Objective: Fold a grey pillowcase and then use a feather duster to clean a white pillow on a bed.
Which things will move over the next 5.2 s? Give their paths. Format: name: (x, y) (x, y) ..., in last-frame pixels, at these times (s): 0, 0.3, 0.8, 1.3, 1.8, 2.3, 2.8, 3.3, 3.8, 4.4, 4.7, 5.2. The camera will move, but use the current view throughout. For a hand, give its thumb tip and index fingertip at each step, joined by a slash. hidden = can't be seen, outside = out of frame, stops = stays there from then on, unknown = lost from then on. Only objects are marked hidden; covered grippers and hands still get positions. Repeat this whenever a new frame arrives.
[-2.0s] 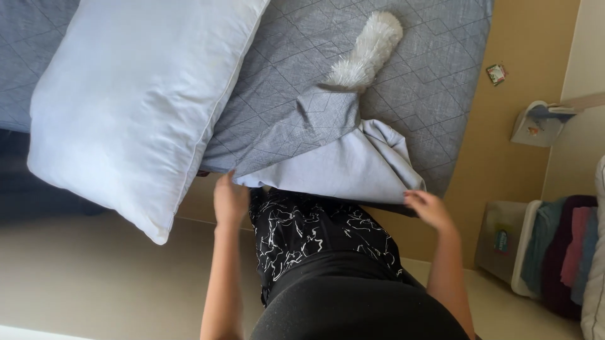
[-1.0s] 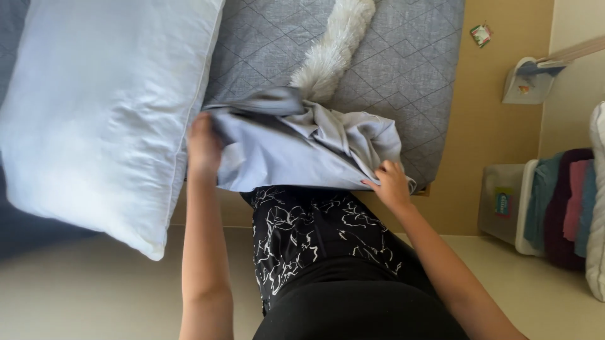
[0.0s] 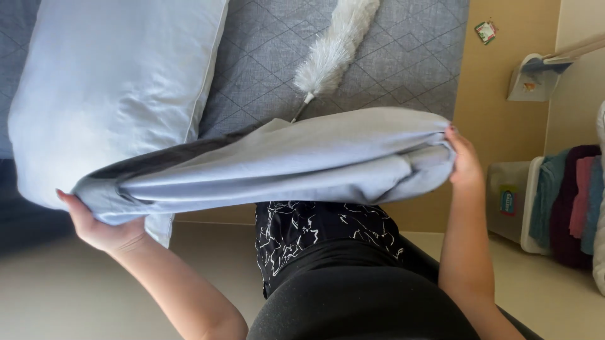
grey pillowcase: (279, 165) (297, 156) (311, 155) (287, 155) (277, 153) (269, 157) (268, 156) (268, 162) (269, 166) (274, 171) (274, 178) (277, 174)
left hand: (65, 196)/(89, 163) (202, 156)/(169, 152) (303, 157)/(310, 152) (289, 155)/(301, 155) (295, 149)/(287, 162) (302, 153)/(298, 146) (305, 157)/(308, 157) (309, 165)/(297, 140) (292, 166)/(288, 166) (260, 171)/(258, 173) (261, 171)/(249, 167) (248, 178)/(252, 172)
right hand: (446, 130)/(438, 130) (428, 122)/(409, 120) (395, 104)/(392, 84) (325, 155)/(319, 151) (347, 142)/(335, 135) (326, 155)/(318, 142) (342, 156)/(326, 142) (354, 154)/(334, 137) (361, 162)/(333, 137) (344, 174)/(316, 148) (341, 177)/(309, 151) (318, 187)/(303, 175)

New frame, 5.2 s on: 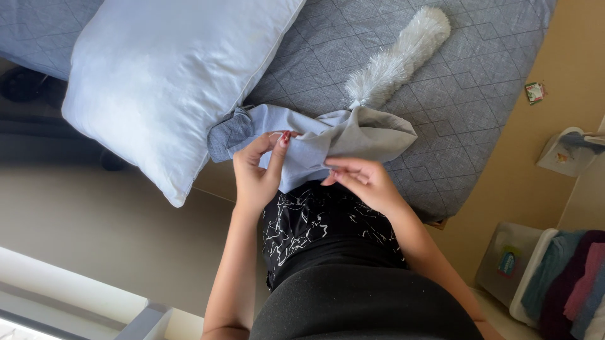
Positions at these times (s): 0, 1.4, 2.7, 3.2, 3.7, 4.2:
grey pillowcase: (312, 144) (298, 148) (294, 150) (288, 150) (290, 143) (294, 141)
left hand: (285, 139)/(290, 136) (223, 160)/(231, 157) (343, 167)/(335, 156) (337, 168)/(336, 167) (324, 163)/(322, 152) (328, 174)/(322, 163)
right hand: (340, 176)/(329, 161) (346, 146)/(354, 134) (348, 167)/(351, 162) (355, 168)/(354, 152) (349, 161)/(343, 164) (354, 156)/(348, 157)

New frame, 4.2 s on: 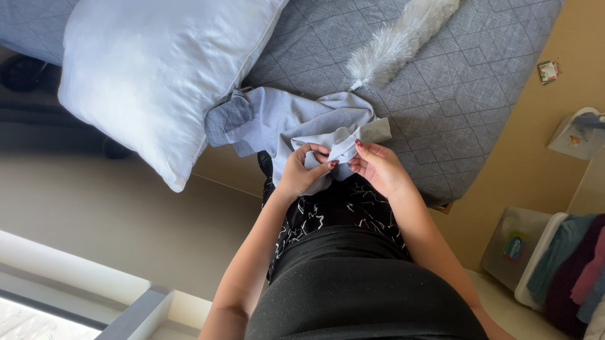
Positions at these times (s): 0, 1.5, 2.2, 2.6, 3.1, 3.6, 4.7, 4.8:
grey pillowcase: (298, 130) (296, 125) (291, 124) (292, 124) (295, 123) (318, 127) (377, 12) outside
left hand: (334, 165)/(328, 154) (323, 156)/(327, 158) (324, 156)/(325, 150) (327, 160)/(329, 151) (324, 161)/(325, 158) (207, 118)/(224, 127) outside outside
right hand: (361, 146)/(354, 146) (347, 152)/(344, 140) (341, 150)/(344, 138) (336, 152)/(333, 142) (347, 145)/(345, 142) (511, 86)/(494, 90) outside (579, 89)/(574, 77)

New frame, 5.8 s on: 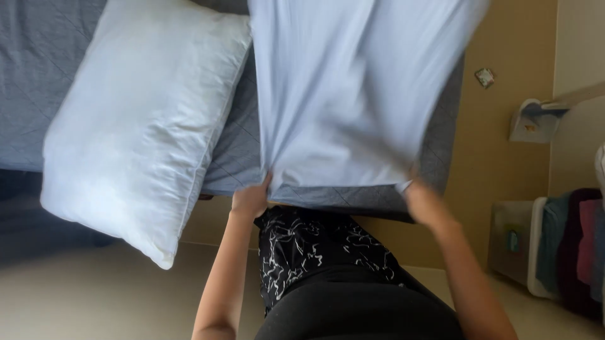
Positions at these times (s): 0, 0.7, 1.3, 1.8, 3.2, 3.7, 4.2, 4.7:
grey pillowcase: (352, 90) (388, 66) (331, 142) (335, 150) (344, 130) (348, 131) (346, 132) (354, 129)
left hand: (260, 190)/(267, 168) (193, 77)/(175, 28) (201, 229)/(202, 230) (230, 223)/(225, 222) (269, 73)/(274, 82) (283, 98)/(283, 107) (268, 144)/(268, 145) (317, 164)/(321, 158)
right hand: (417, 186)/(412, 167) (604, 118)/(591, 116) (487, 242)/(472, 231) (436, 242)/(434, 244) (438, 99)/(434, 95) (428, 94)/(426, 93) (436, 139)/(434, 135) (420, 157)/(416, 153)

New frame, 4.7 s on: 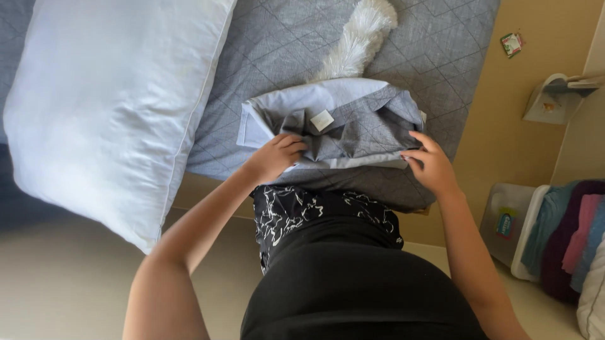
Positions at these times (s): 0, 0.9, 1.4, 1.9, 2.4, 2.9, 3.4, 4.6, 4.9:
grey pillowcase: (336, 125) (343, 140) (220, 203) (97, 179) (86, 200) (123, 152) (98, 150) (91, 188) (90, 165)
left hand: (293, 164)/(297, 156) (242, 150)/(239, 148) (53, 311)/(38, 316) outside (17, 288)/(25, 291) (10, 240)/(36, 238) (32, 228)/(43, 221) (50, 228)/(29, 220) (36, 206)/(31, 204)
right hand: (407, 160)/(403, 155) (465, 115)/(462, 113) (508, 23)/(495, 31) outside outside outside (26, 169)/outside (68, 195)/(58, 195) (96, 263)/(75, 258)

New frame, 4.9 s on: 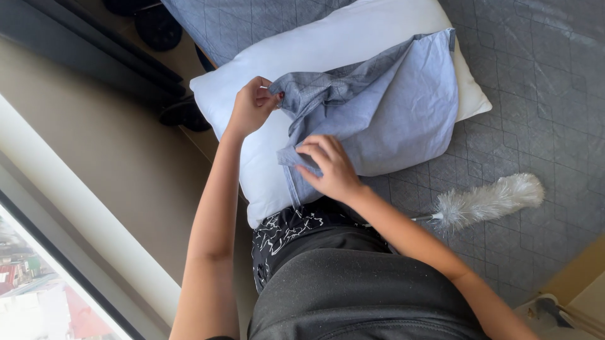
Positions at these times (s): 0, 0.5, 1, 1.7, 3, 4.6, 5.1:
grey pillowcase: (373, 113) (368, 115) (369, 126) (366, 135) (383, 123) hidden hidden
left hand: (281, 96)/(274, 91) (275, 89)/(270, 67) (282, 79)/(279, 54) (326, 115)/(320, 90) (331, 178)/(324, 163) unknown
right hand: (301, 164)/(303, 150) (331, 169)/(328, 161) (449, 161)/(444, 156) (336, 112)/(337, 105) (406, 57)/(406, 53) unknown

